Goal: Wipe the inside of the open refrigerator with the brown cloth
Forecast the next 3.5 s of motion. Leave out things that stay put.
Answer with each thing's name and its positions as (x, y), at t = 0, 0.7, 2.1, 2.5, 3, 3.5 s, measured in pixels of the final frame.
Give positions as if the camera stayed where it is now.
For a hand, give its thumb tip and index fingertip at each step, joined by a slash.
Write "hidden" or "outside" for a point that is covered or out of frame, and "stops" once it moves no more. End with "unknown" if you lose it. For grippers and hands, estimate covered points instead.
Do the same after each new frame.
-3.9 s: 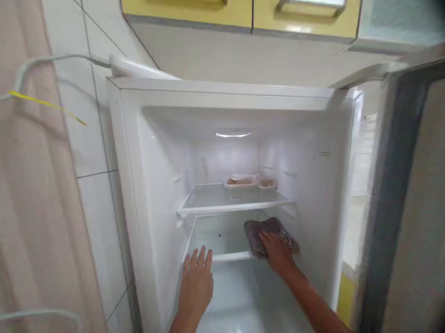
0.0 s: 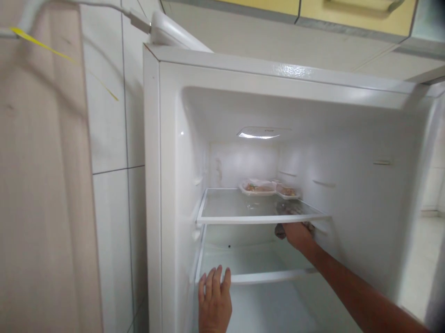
brown patterned cloth: (292, 218) (348, 268) (307, 228) (326, 242) hidden hidden
right hand: (288, 228)/(282, 225) (340, 293)/(332, 278) (301, 233)/(298, 234) (317, 254)/(309, 240) unknown

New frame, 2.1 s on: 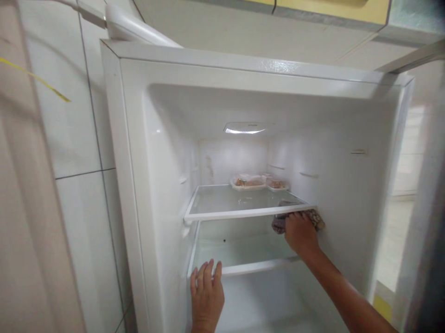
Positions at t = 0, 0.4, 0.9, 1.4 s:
brown patterned cloth: (296, 218) (313, 231) hidden hidden
right hand: (289, 224)/(287, 225) (305, 242)/(297, 230) unknown

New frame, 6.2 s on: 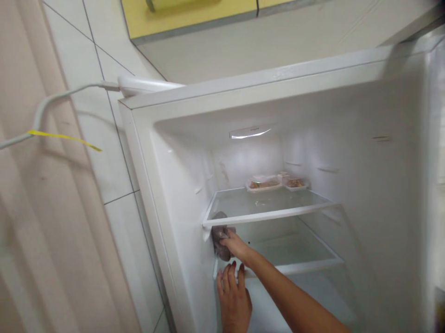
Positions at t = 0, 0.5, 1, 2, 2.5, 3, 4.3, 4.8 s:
brown patterned cloth: (222, 236) (214, 245) (214, 243) (215, 216) (218, 210) (215, 226) hidden (218, 208)
left hand: (239, 286)/(241, 268) (250, 280)/(254, 267) (223, 263)/(223, 253) (224, 221)/(225, 209) (226, 213)/(227, 204) (229, 239)/(229, 226) unknown
right hand: (219, 243)/(217, 237) (211, 253)/(211, 247) (280, 288)/(269, 279) unknown

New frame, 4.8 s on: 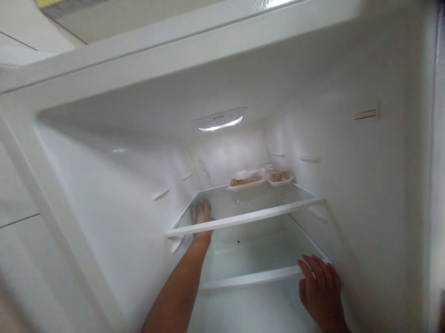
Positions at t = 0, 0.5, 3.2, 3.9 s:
brown patterned cloth: (200, 211) (195, 234) (219, 243) (201, 231)
left hand: (209, 219)/(209, 205) (210, 248)/(211, 235) (213, 222)/(221, 224) (173, 236)/(182, 216)

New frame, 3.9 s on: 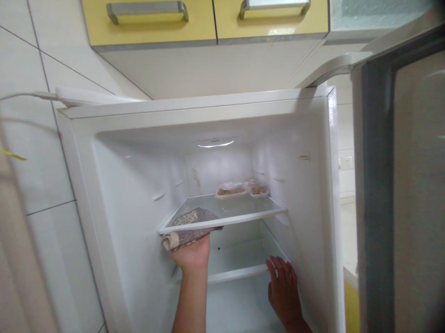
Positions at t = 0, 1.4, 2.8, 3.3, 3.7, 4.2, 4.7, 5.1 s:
brown patterned cloth: (191, 229) (194, 217) hidden hidden hidden (214, 229) (257, 222) (257, 252)
left hand: (168, 232)/(177, 216) (176, 222)/(181, 210) unknown
right hand: (272, 277)/(266, 262) (275, 278)/(266, 262) (270, 222)/(265, 209) (270, 221)/(265, 209) (270, 221)/(265, 209) (269, 226)/(264, 209) (269, 222)/(263, 209) (264, 268)/(264, 242)

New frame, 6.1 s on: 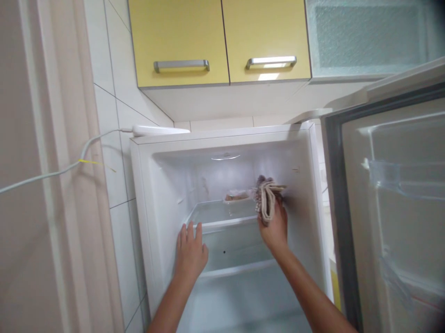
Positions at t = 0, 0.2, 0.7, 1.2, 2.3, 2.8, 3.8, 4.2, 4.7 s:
brown patterned cloth: (269, 198) (253, 213) (205, 217) (207, 204) (232, 211) (261, 207) (226, 223) (265, 213) (250, 218)
right hand: (262, 216)/(266, 202) (243, 222)/(241, 213) (195, 224)/(197, 216) (194, 212)/(199, 205) (221, 220)/(223, 214) (247, 215)/(247, 209) (224, 241)/(218, 218) (264, 222)/(260, 209) (243, 231)/(244, 212)

